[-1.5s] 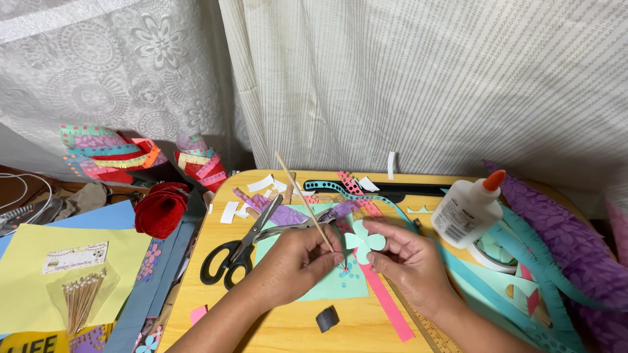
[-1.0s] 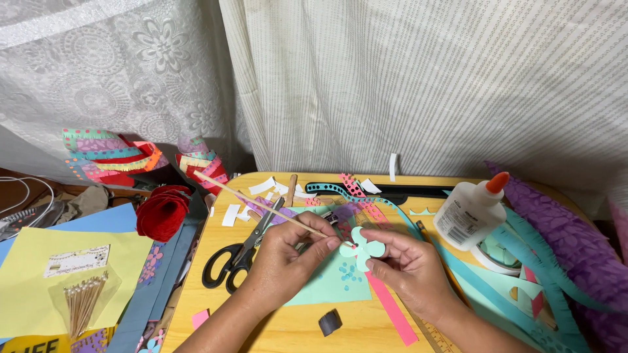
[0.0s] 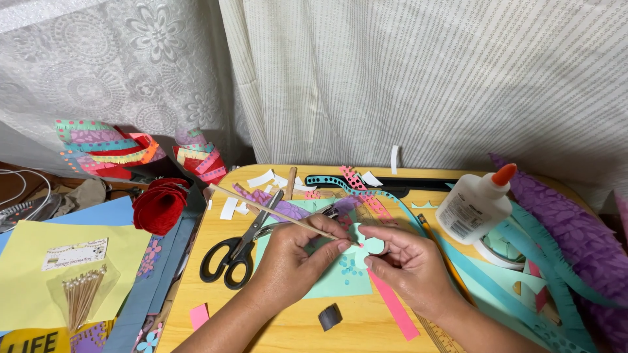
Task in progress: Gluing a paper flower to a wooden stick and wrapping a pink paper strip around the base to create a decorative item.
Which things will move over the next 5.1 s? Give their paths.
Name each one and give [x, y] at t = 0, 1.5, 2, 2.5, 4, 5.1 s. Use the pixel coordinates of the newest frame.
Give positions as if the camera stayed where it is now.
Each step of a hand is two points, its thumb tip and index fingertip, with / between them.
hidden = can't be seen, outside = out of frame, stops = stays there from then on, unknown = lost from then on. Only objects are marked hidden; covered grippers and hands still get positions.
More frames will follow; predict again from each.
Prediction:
thin wooden stick: [285, 217] [283, 215] [281, 281] [300, 276] [282, 279] [298, 289]
left hand: [347, 242]/[347, 240] [347, 241]/[347, 240] [335, 232]/[338, 226] [344, 247]/[337, 246] [340, 242]/[331, 239] [357, 247]/[350, 254]
right hand: [363, 261]/[359, 230] [364, 261]/[360, 229] [366, 261]/[369, 213] [369, 262]/[377, 200] [377, 249]/[368, 237] [371, 256]/[368, 255]

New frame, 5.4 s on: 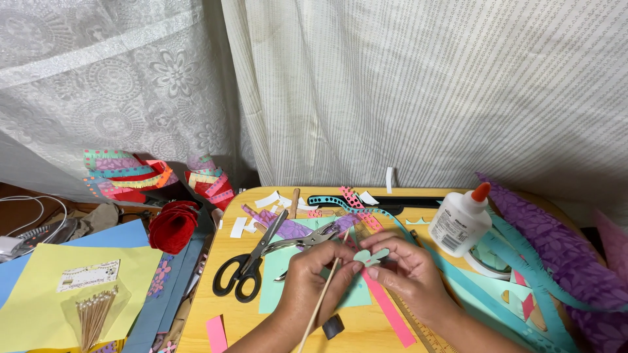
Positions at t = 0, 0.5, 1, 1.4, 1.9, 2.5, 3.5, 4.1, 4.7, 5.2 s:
mint green paper flower: [370, 258] [374, 268] [368, 266] [369, 264] [370, 263] [363, 256] [367, 263] [364, 250] [372, 242] [379, 232]
thin wooden stick: [323, 292] [340, 294] [305, 296] [309, 298] [310, 296] [290, 296] [277, 296] [270, 289] [306, 290] [373, 335]
left hand: [359, 263]/[353, 267] [358, 278]/[363, 276] [358, 267]/[349, 269] [359, 268]/[351, 270] [357, 271]/[353, 264] [353, 265]/[347, 252] [351, 255]/[347, 253] [348, 257]/[341, 247] [326, 243]/[345, 221] [352, 313]/[360, 304]
right hand: [368, 270]/[370, 256] [371, 275]/[377, 232] [372, 276]/[369, 262] [368, 272]/[369, 267] [370, 271]/[370, 264] [396, 242]/[387, 232] [377, 265]/[370, 240] [399, 242]/[391, 258] [381, 253]/[375, 255] [385, 248]/[382, 248]

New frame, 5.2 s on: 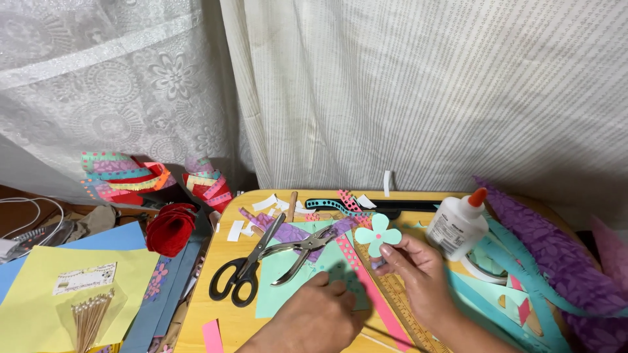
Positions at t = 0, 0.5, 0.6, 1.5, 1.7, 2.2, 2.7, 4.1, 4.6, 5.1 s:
mint green paper flower: [378, 235] [376, 235] [375, 234] [370, 236] [370, 237] [369, 250] [362, 268] [364, 265] [364, 262] [367, 266]
black-handled scissors: [248, 263] [248, 263] [248, 263] [245, 259] [243, 241] [308, 216] [325, 229] [326, 232] [327, 232] [322, 233]
left hand: [350, 316]/[358, 308] [319, 286]/[313, 292] [281, 271]/[281, 270] [226, 280]/[242, 250] [234, 262]/[234, 246] [327, 247]/[318, 213] [348, 255]/[336, 227] [353, 255]/[339, 229] [355, 258]/[341, 227] [351, 257]/[337, 231]
right hand: [384, 251]/[381, 251] [382, 250]/[379, 251] [382, 250]/[378, 249] [376, 251]/[375, 252] [376, 251]/[374, 253] [377, 258]/[371, 255] [370, 270]/[371, 276] [369, 269]/[358, 254] [367, 270]/[373, 265] [375, 272]/[374, 272]

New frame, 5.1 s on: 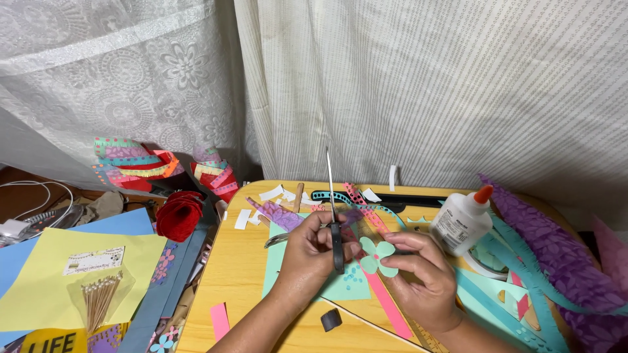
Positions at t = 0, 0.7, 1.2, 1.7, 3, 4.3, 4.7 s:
mint green paper flower: [377, 257] [371, 273] [372, 275] [376, 250] [373, 255] [369, 248] [368, 250]
black-handled scissors: [335, 223] [345, 229] [347, 231] [348, 231] [346, 231] [343, 227] [340, 227]
left hand: [361, 247]/[347, 222] [365, 259]/[357, 232] [363, 262]/[358, 236] [365, 262]/[357, 232] [360, 261]/[355, 234] [361, 257]/[353, 232] [357, 256]/[351, 229]
right hand: [384, 263]/[383, 263] [369, 272]/[375, 268] [395, 261]/[372, 272] [373, 262]/[375, 242] [380, 259]/[369, 257] [370, 257]/[371, 263] [382, 254]/[376, 241]

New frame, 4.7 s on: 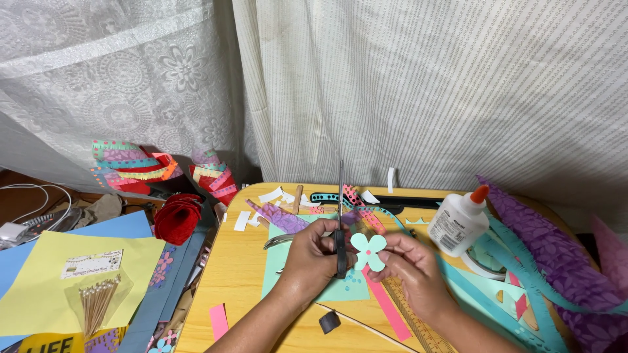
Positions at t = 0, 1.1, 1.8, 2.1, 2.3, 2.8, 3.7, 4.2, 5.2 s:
mint green paper flower: [368, 252] [360, 252] [325, 223] [342, 238] [348, 242] [357, 248] [384, 197] [383, 198] [334, 191]
black-handled scissors: [339, 228] [325, 218] [289, 211] [306, 209] [313, 213] [323, 217] [300, 208] [299, 211] [284, 202]
left hand: [356, 258]/[351, 231] [347, 244]/[337, 219] [309, 218]/[295, 199] [327, 231]/[318, 210] [334, 234]/[324, 214] [344, 241]/[333, 219] [323, 228]/[311, 204] [321, 231]/[309, 208] [306, 213]/[295, 196]
right hand: [382, 255]/[376, 243] [383, 258]/[371, 250] [397, 242]/[385, 264] [379, 252]/[371, 245] [381, 252]/[375, 237] [369, 241]/[365, 238] [402, 184]/[388, 191] [406, 185]/[393, 195] [340, 180]/[342, 185]

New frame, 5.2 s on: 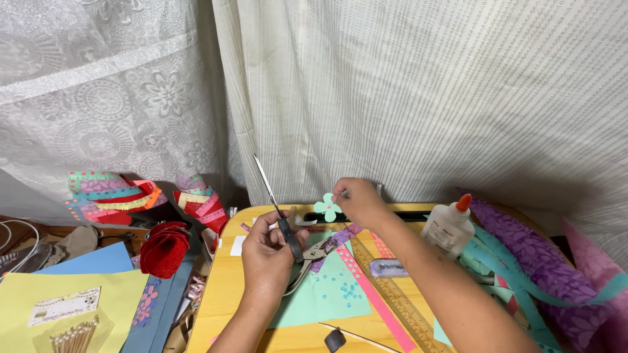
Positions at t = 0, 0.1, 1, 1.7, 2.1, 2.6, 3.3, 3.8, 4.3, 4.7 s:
black-handled scissors: [283, 222] [281, 220] [273, 218] [252, 226] [237, 253] [247, 257] [261, 264] [251, 282] [251, 282] hidden
left hand: [305, 232]/[292, 215] [304, 232]/[290, 215] [306, 232]/[293, 212] [263, 239]/[255, 214] [234, 259]/[235, 236] [233, 263]/[251, 237] [229, 272]/[241, 261] [244, 232]/[245, 228] [294, 215]/[275, 237] [298, 206]/[284, 202]
right hand: [332, 196]/[336, 201] [335, 193]/[336, 196] [326, 200]/[325, 204] [362, 229]/[367, 243] [385, 289]/[392, 298] [393, 285]/[391, 284] [395, 278]/[383, 255] stops

